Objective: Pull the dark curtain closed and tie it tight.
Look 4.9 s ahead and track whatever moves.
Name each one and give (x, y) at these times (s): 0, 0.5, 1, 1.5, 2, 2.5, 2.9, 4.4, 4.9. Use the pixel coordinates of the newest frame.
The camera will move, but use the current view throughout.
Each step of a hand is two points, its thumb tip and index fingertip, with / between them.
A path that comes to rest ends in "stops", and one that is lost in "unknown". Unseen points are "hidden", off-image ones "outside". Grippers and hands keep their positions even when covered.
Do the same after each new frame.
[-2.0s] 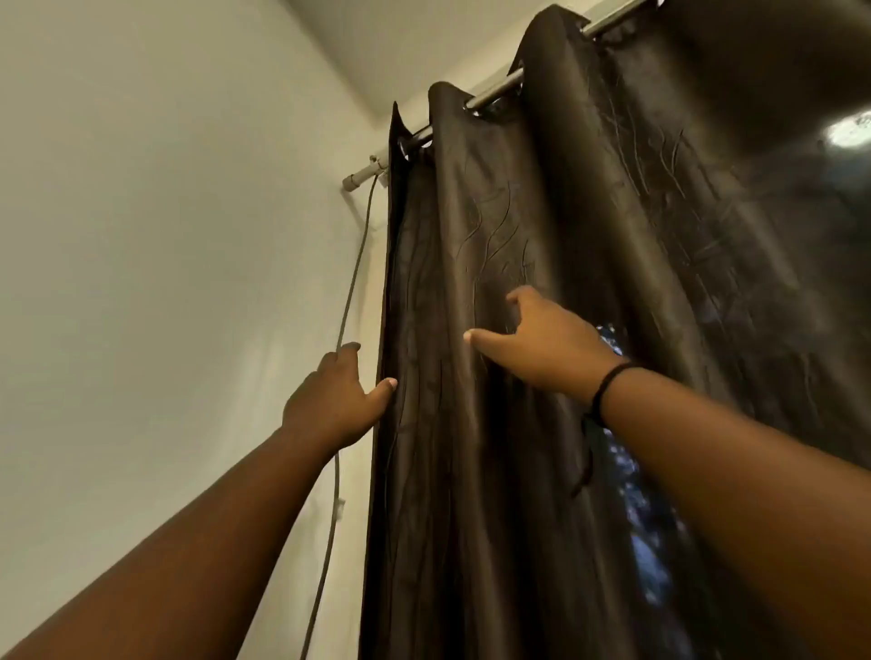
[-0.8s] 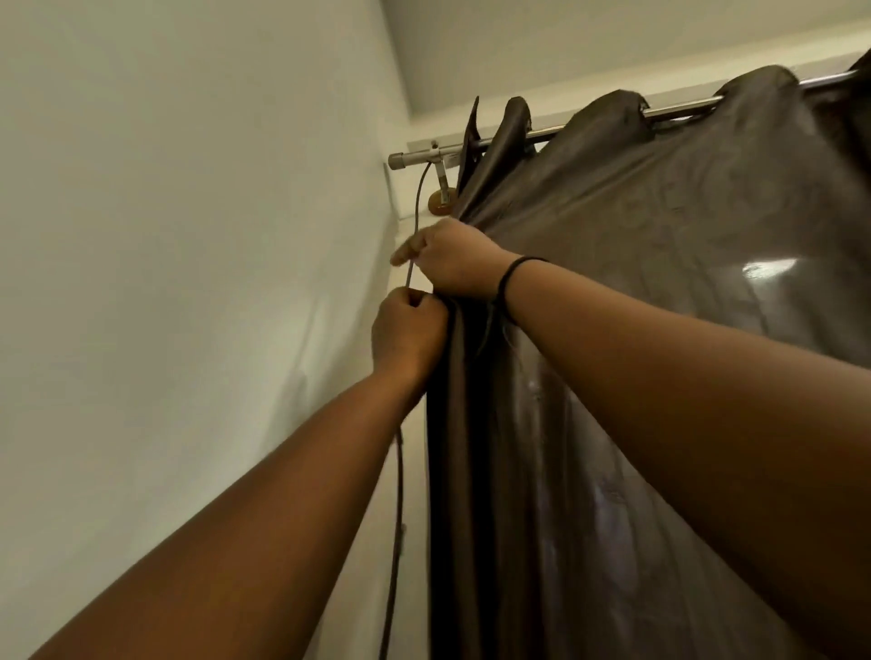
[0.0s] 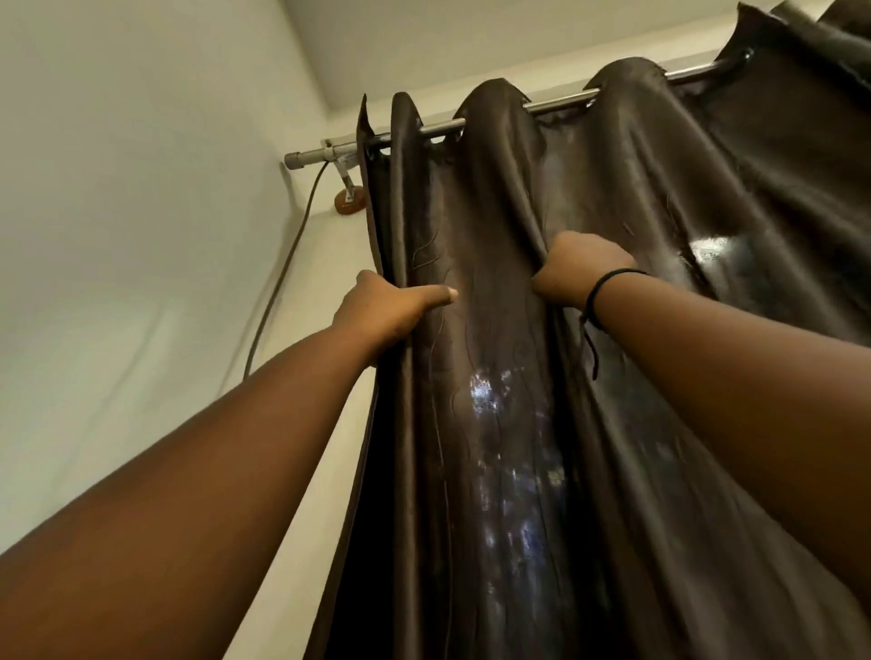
dark brown curtain: (544, 381) (639, 384) (637, 373) (461, 379) (544, 361) (514, 359) (457, 375) (402, 363) (441, 413)
left hand: (459, 285)/(392, 282) (516, 253)/(499, 253) (533, 292)/(511, 286) (385, 293)/(374, 302) (472, 252)/(420, 258) (446, 304)/(408, 261) (395, 288)/(362, 261) (341, 309)/(344, 291) (419, 313)/(412, 329)
right hand: (546, 275)/(560, 265) (594, 270)/(594, 269) (565, 275)/(576, 288) (366, 251)/(365, 257) (565, 239)/(607, 171) (507, 272)/(513, 267) (400, 274)/(412, 279) (380, 217)/(381, 220) (361, 309)/(381, 328)

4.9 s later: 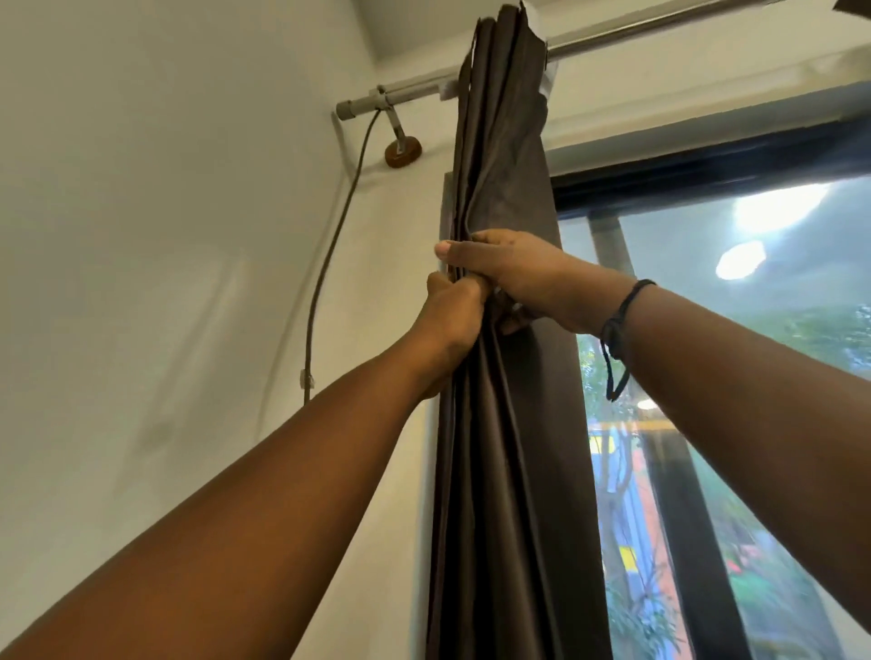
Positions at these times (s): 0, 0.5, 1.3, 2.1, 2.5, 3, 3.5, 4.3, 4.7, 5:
dark brown curtain: (510, 361) (532, 619) outside outside outside outside outside outside outside outside
left hand: (491, 255)/(476, 277) (514, 452)/(482, 426) outside outside outside outside outside outside outside outside
right hand: (434, 248)/(450, 271) (468, 418)/(502, 388) outside outside outside outside outside outside outside unknown

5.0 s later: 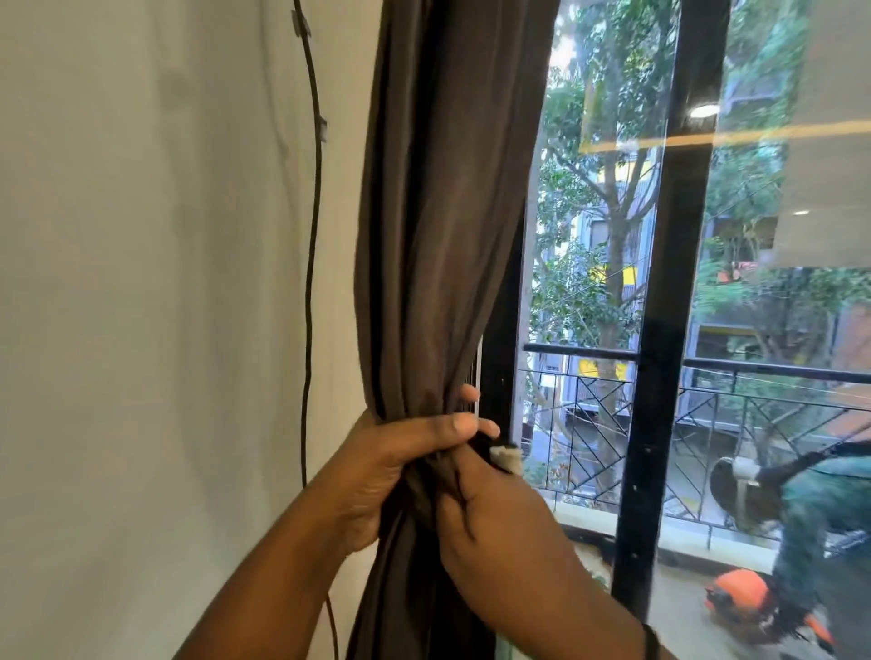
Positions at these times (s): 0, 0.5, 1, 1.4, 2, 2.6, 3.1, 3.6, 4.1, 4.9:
dark brown curtain: (425, 320) (448, 325) (475, 326) (507, 321) (489, 313) (442, 316) (506, 318) (508, 309) (492, 320) (468, 311)
brown fabric tie-back strap: (433, 476) (493, 463) (513, 453) (518, 451) (564, 447) (497, 419) (502, 432) (502, 405) (484, 427) (461, 411)
left hand: (500, 441)/(496, 408) (487, 398)/(505, 416) (516, 416)/(511, 397) (507, 445)/(506, 405) (544, 463)/(548, 444) (468, 407)/(485, 373) (537, 442)/(548, 456) (509, 393)/(532, 396) (491, 412)/(517, 414) (455, 436)/(480, 394)
right hand: (434, 477)/(394, 434) (527, 459)/(552, 377) (553, 427)/(564, 452) (511, 424)/(512, 433) (541, 486)/(524, 414) (514, 430)/(508, 432) (526, 413)/(516, 458) (526, 421)/(515, 409) (504, 430)/(504, 402) (466, 411)/(443, 384)

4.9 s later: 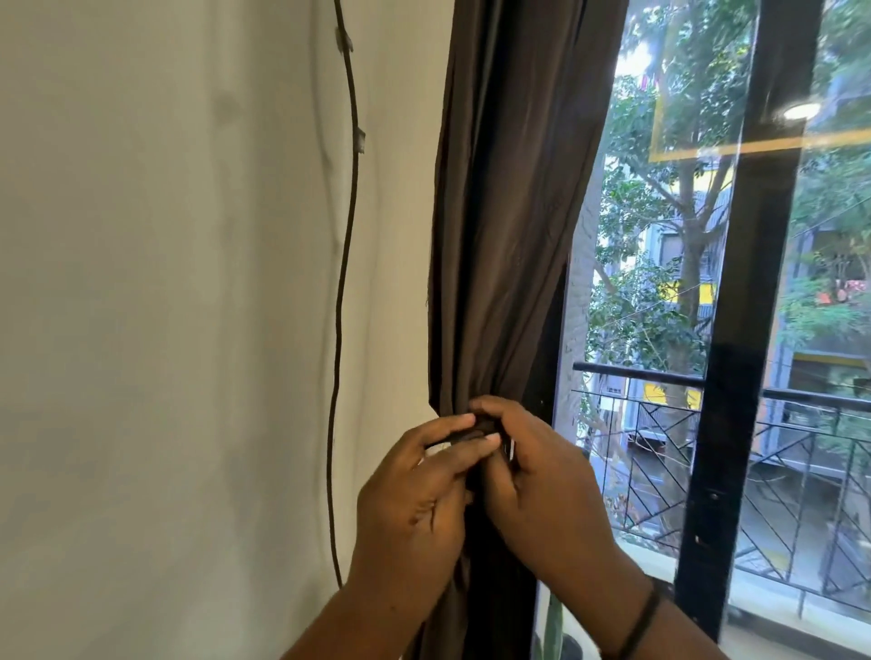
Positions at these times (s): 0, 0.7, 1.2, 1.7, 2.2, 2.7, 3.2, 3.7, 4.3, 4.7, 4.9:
dark brown curtain: (490, 327) (505, 345) (505, 345) (505, 345) (505, 345) (566, 196) (537, 271) (516, 366) (517, 432) (573, 485) (577, 472)
brown fabric tie-back strap: (479, 435) (495, 481) (514, 495) (553, 494) (543, 481) (543, 481) (527, 445) (538, 465) stops
left hand: (468, 464)/(497, 419) (468, 540)/(475, 555) (503, 541)/(486, 575) (546, 580)/(525, 616) (512, 390)/(506, 398) (412, 205)/(433, 229) (512, 428)/(516, 427) (467, 530)/(457, 525) (471, 597)/(469, 580) (451, 598)/(453, 641) (500, 639)/outside
right hand: (484, 436)/(461, 404) (515, 406)/(513, 401) (537, 414)/(532, 402) (627, 330)/(605, 310) (557, 294)/(583, 310) (696, 192)/(685, 205) (543, 425)/(548, 399) (476, 531)/(483, 524) (483, 650)/(486, 650) outside outside

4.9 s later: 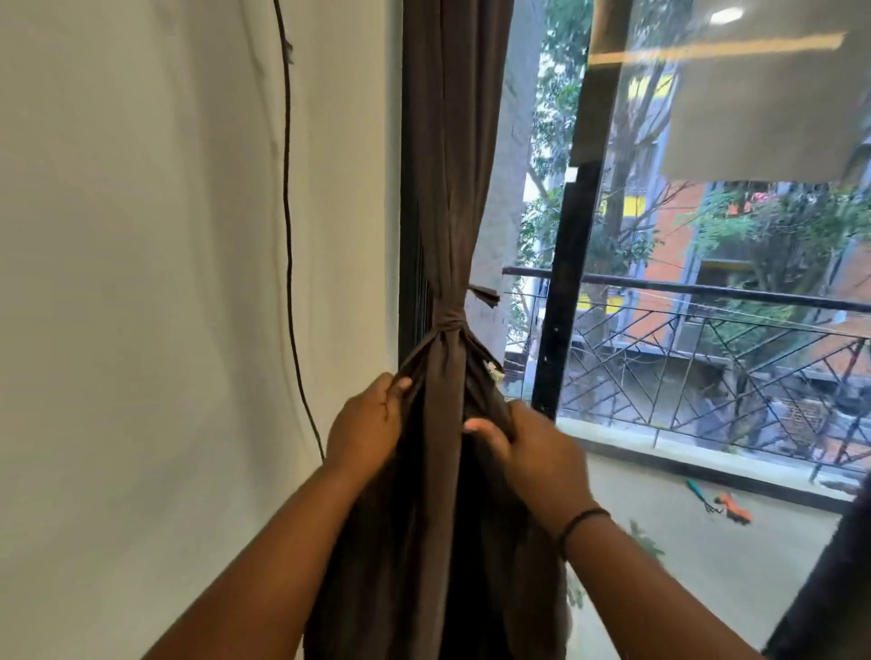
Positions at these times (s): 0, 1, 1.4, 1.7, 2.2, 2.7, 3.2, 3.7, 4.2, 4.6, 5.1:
dark brown curtain: (448, 293) outside stops
dark brown curtain: (833, 599) (833, 599) (833, 599) outside outside outside outside outside outside outside outside
left hand: (402, 376)/(402, 395) outside/(842, 504) outside outside outside unknown
right hand: (475, 418)/(505, 428) outside/(846, 622) outside outside outside unknown

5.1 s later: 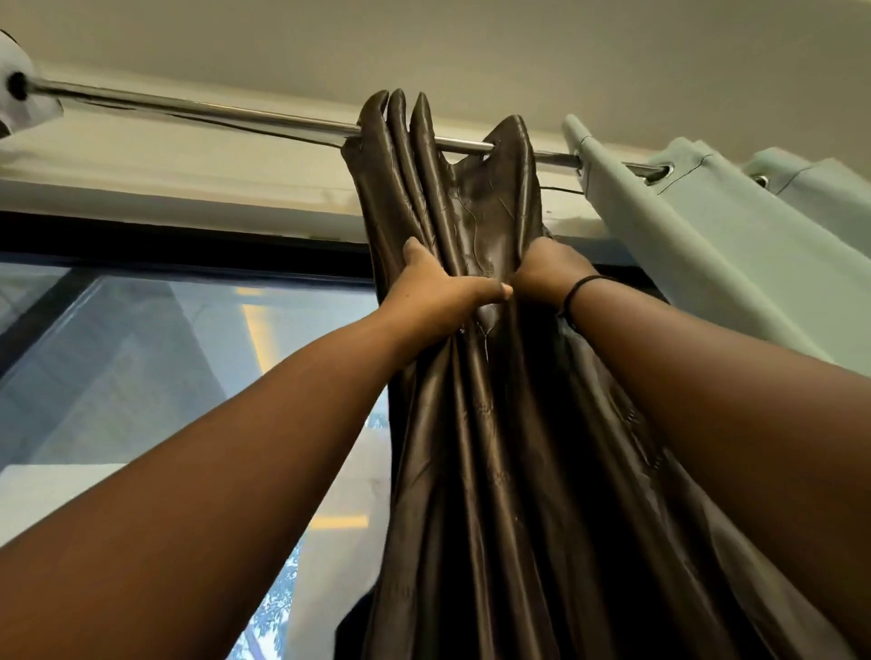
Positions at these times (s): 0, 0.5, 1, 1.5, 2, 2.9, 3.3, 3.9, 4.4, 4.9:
dark brown curtain: (497, 395) (401, 404) (432, 407) (449, 397) (622, 380) (408, 398) (408, 428) (428, 501) (355, 587) (305, 609)
brown fabric tie-back strap: (354, 626) (354, 626) (354, 626) (354, 626) (354, 626) (354, 626) (354, 626) (354, 626) outside outside
left hand: (515, 285)/(415, 235) (400, 299)/(384, 277) (416, 309)/(413, 301) (452, 329)/(452, 296) (522, 283)/(495, 280) (399, 360)/(367, 293) (447, 424)/(366, 337) outside/(429, 573) (310, 614)/(338, 564) (276, 609)/(262, 565)
right hand: (517, 279)/(522, 279) (377, 247)/(366, 250) (359, 274)/(387, 320) (424, 241)/(426, 246) (589, 254)/(595, 255) (367, 268)/(364, 272) (367, 327)/(363, 339) (407, 564)/(424, 593) outside/(326, 603) outside

